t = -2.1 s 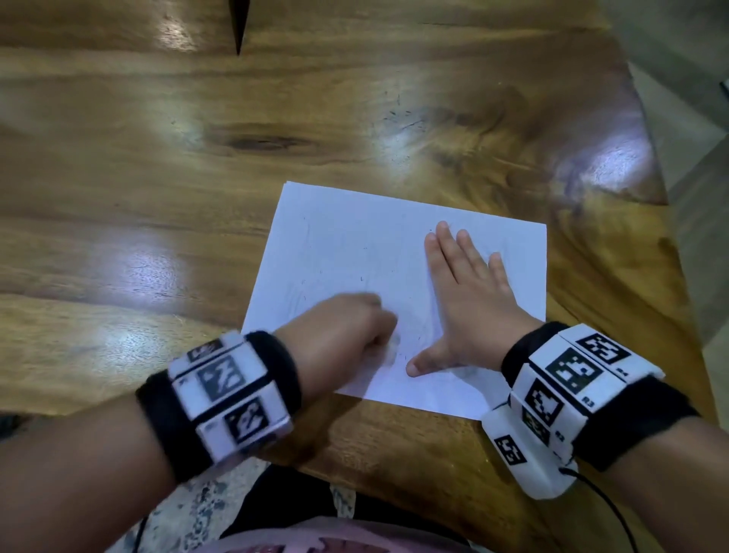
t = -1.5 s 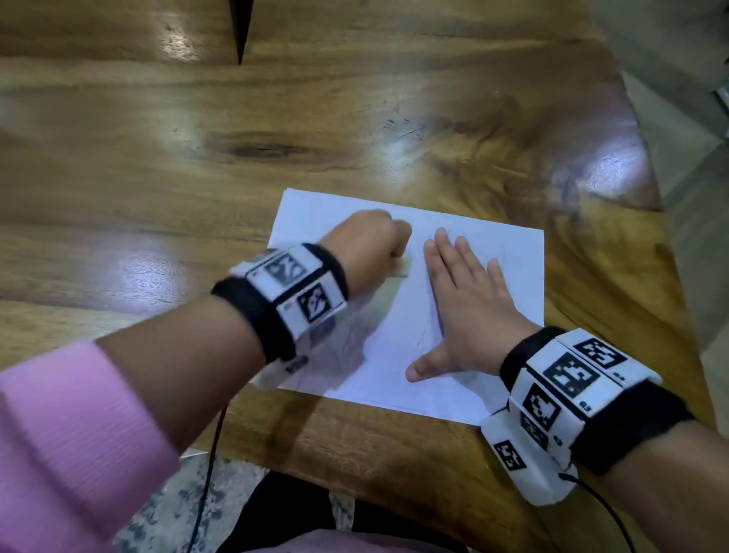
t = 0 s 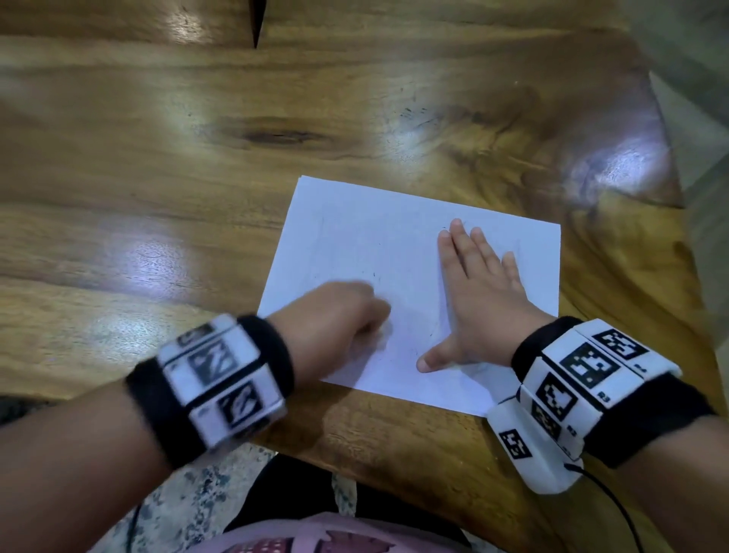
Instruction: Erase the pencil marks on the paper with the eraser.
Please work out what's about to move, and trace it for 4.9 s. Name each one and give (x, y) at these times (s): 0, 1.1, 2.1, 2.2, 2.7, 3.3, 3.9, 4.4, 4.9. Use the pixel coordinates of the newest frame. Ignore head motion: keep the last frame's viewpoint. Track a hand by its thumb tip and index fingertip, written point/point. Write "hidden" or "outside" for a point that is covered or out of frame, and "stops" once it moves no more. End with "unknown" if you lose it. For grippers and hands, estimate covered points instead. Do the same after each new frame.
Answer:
small white eraser: (379, 335) (373, 345) (360, 336) (369, 312) (391, 270) (369, 290) (359, 326) (348, 343) (352, 354)
left hand: (374, 330)/(361, 338) (369, 338)/(356, 345) (360, 332)/(347, 336) (360, 303)/(358, 309) (382, 260)/(382, 262) (364, 281)/(360, 279) (353, 326)/(345, 327) (343, 341)/(333, 347) (346, 337)/(345, 345)
right hand: (410, 373)/(443, 231) (393, 375)/(424, 232) (396, 376)/(415, 232) stops

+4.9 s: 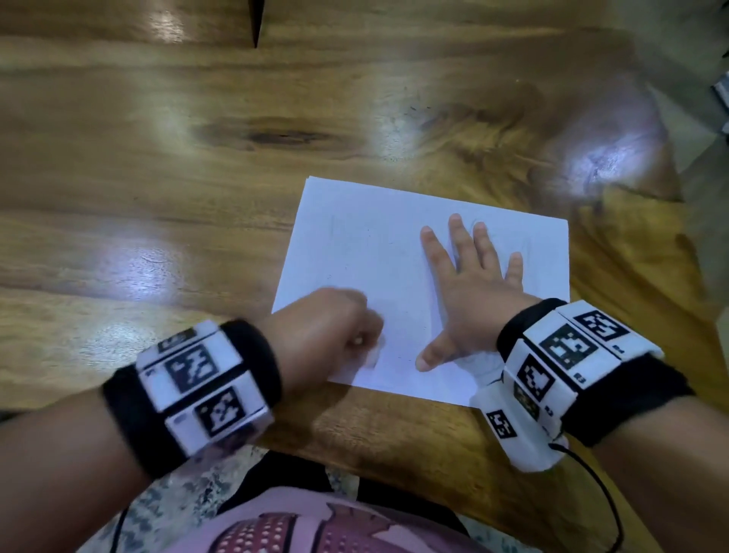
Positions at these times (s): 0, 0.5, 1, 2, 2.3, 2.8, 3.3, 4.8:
small white eraser: (370, 355) (402, 304) (401, 320) (384, 248) (366, 338) (360, 279) (350, 314) (352, 345)
left hand: (363, 338)/(363, 346) (396, 294)/(400, 299) (386, 308)/(389, 312) (385, 236)/(385, 240) (361, 329)/(353, 333) (353, 276)/(359, 275) (339, 307)/(338, 311) (342, 340)/(336, 347)
right hand: (413, 374)/(427, 228) (410, 375)/(427, 228) (412, 376)/(427, 228) (390, 371)/(412, 230) (387, 371)/(412, 231) (390, 372)/(412, 231) (389, 371)/(411, 230) (369, 375)/(382, 237)

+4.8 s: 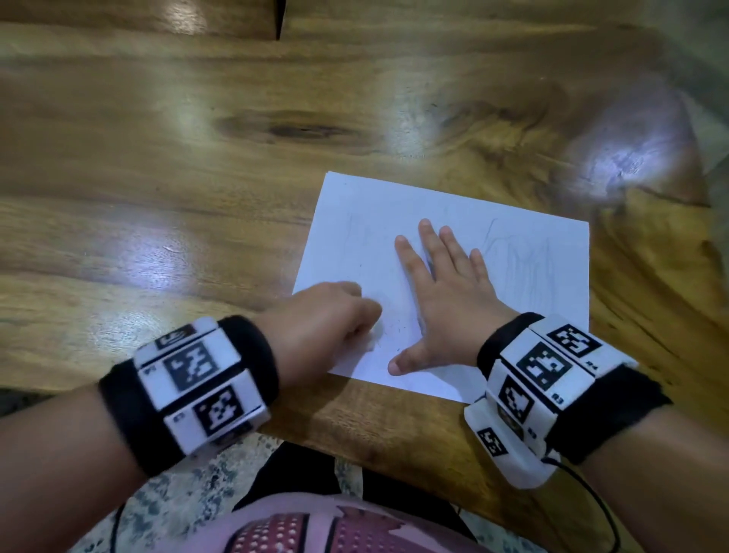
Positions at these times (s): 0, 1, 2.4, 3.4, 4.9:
small white eraser: (368, 341) (354, 318) (351, 201) (344, 240) (343, 265)
left hand: (358, 335)/(353, 342) (343, 310)/(345, 311) (356, 195)/(349, 192) (339, 226)/(342, 226) (346, 259)/(339, 254)
right hand: (383, 371)/(400, 234) (384, 372)/(399, 234) (369, 330)/(381, 207) stops

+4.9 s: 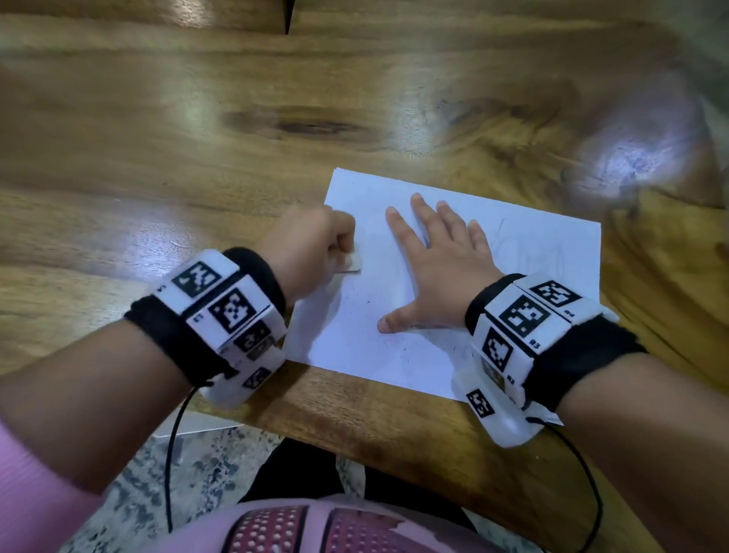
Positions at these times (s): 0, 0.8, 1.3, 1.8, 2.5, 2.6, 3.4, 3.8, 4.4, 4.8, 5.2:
small white eraser: (351, 263) (360, 272) (350, 279) (358, 321) (365, 281) (355, 328) (353, 300) (346, 322) (351, 304) (269, 308) (406, 267)
white paper with pencil marks: (450, 285) (450, 285) (450, 285) (450, 285) (450, 285) (450, 285) (450, 285) (450, 285) (438, 293) (360, 299) (355, 297)
left hand: (354, 258)/(346, 253) (362, 267)/(354, 262) (349, 274)/(343, 275) (345, 317)/(344, 320) (356, 276)/(358, 276) (349, 321)/(346, 325) (353, 301)/(344, 302) (356, 314)/(338, 311) (325, 296)/(344, 292) (261, 315)/(266, 307) (409, 255)/(405, 247)
right hand: (373, 331)/(389, 207) (374, 329)/(390, 206) (374, 330)/(390, 206) (374, 331)/(390, 206) (374, 331)/(390, 205) (375, 330)/(391, 204) (374, 328)/(395, 200) (395, 313)/(410, 210) (550, 274)/(597, 218) (476, 299)/(500, 227) (451, 326)/(466, 232)

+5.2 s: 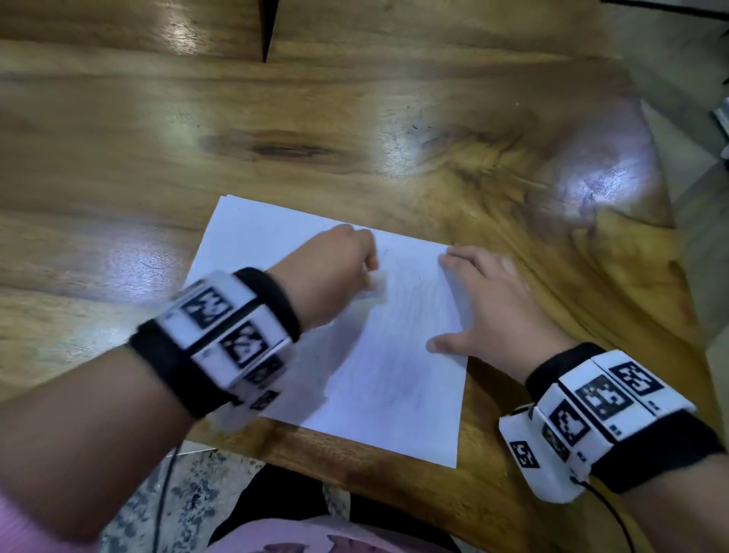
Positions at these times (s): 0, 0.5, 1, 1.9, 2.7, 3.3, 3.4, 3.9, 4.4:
small white eraser: (376, 285) (433, 302) (434, 332) (425, 353) (426, 367) (440, 345) (442, 330) (441, 367) (410, 419)
left hand: (378, 274)/(374, 266) (429, 295)/(427, 297) (423, 316)/(425, 324) (420, 332)/(411, 336) (421, 356)/(415, 357) (431, 333)/(427, 341) (434, 314)/(436, 321) (422, 356)/(427, 359) (404, 414)/(398, 420)
right hand: (420, 343)/(434, 251) (431, 360)/(450, 250) (429, 364)/(452, 252) (424, 379)/(457, 251) (429, 398)/(459, 256) (430, 404)/(459, 260) (429, 404)/(458, 260) (433, 411)/(458, 262) (431, 411)/(460, 263)

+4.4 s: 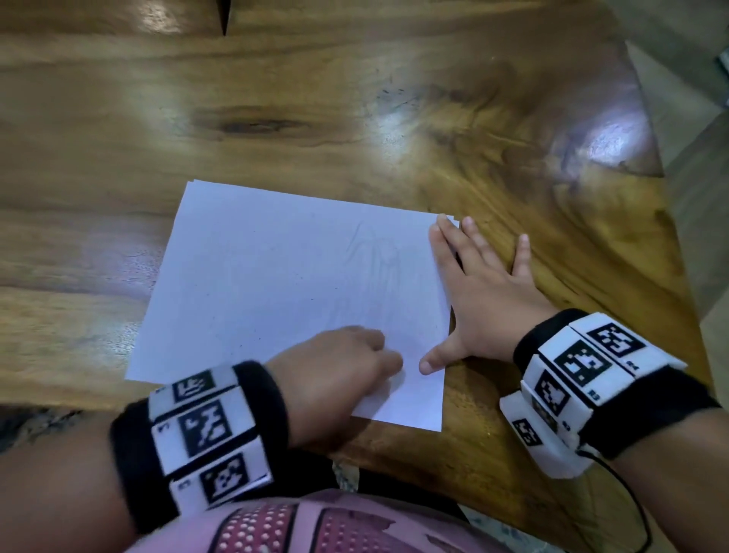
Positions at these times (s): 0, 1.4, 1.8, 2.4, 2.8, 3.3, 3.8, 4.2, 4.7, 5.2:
small white eraser: (387, 385) (368, 387) (402, 229) (394, 296) (399, 248) (388, 323) (355, 388) (382, 229) (372, 276) (370, 294)
left hand: (383, 382)/(373, 387) (369, 380)/(360, 383) (404, 218)/(406, 219) (381, 285)/(376, 293) (402, 236)/(393, 238) (391, 313)/(372, 330) (353, 384)/(338, 392) (379, 225)/(376, 229) (368, 267)/(359, 267) (370, 283)/(358, 288)
right hand: (411, 378)/(436, 228) (412, 371)/(434, 223) (400, 360)/(424, 224) (399, 365)/(424, 227) (400, 366)/(423, 228) (398, 366)/(423, 228) (381, 366)/(401, 226) stops

